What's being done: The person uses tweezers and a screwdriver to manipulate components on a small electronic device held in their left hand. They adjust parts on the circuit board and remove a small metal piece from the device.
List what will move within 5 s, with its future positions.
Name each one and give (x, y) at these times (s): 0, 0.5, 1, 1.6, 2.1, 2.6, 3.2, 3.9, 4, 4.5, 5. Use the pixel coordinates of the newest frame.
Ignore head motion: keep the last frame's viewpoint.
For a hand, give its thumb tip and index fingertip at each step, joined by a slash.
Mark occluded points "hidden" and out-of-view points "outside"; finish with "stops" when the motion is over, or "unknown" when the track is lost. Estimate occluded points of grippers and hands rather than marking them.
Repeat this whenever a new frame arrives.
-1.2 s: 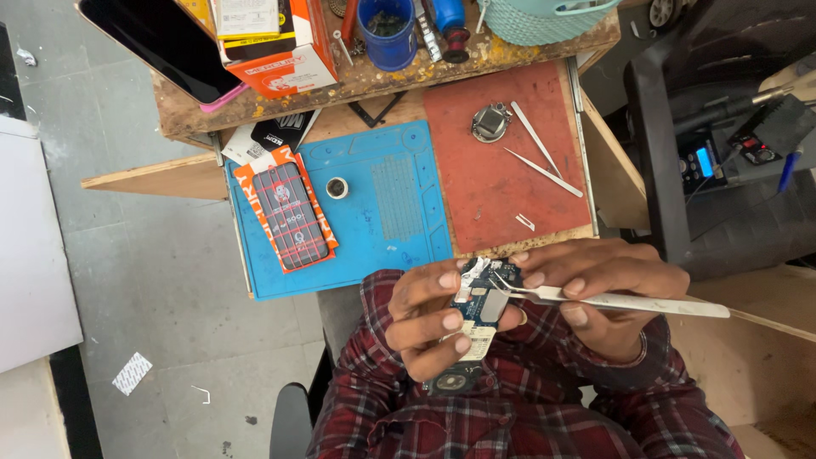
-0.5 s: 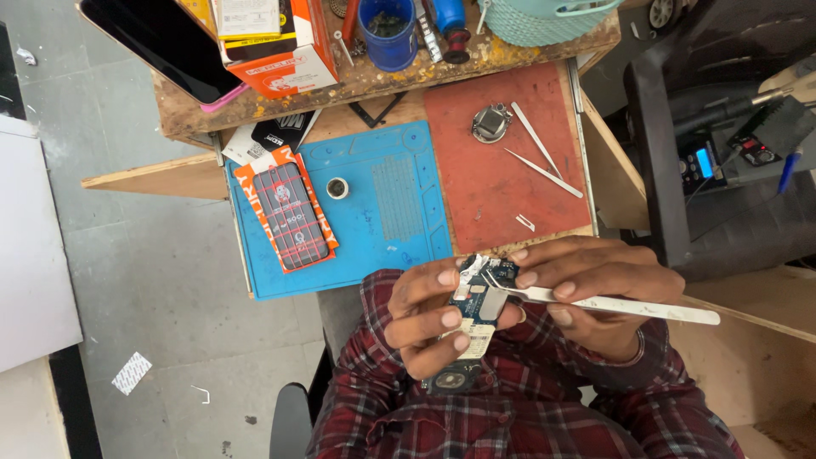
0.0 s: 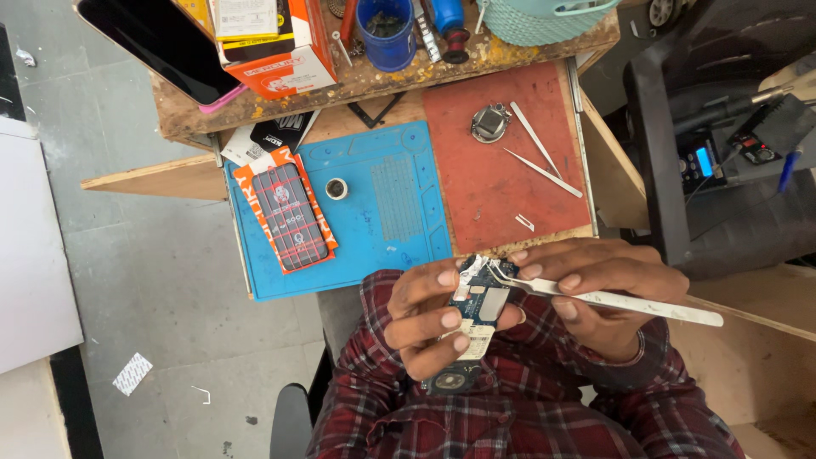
phone circuit board: (472, 324) (471, 323) (470, 323) (472, 321) (474, 320) (470, 316) (436, 283) (415, 259) (414, 259) (423, 241) (446, 199)
curved-tip metal tweezers: (606, 300) (601, 301) (602, 302) (601, 306) (597, 311) (602, 309) (713, 274) (476, 173) stops
left hand: (521, 313)/(459, 332) (518, 310)/(457, 328) (519, 310)/(455, 328) (523, 307)/(455, 328) (524, 304)/(457, 324) (519, 306)/(455, 320) (489, 280)/(415, 278) (462, 265)/(393, 256) (462, 264)/(393, 257) (461, 248)/(416, 226) (459, 217)/(425, 145)
right hand: (555, 297)/(565, 280) (551, 299)/(559, 284) (549, 298)/(558, 282) (557, 302)/(565, 281) (546, 303)/(549, 290) (558, 300)/(562, 283) (677, 250)/(650, 245) (494, 187)/(473, 153) (495, 180)/(473, 149) (517, 179)/(504, 153) (503, 192)/(481, 173)

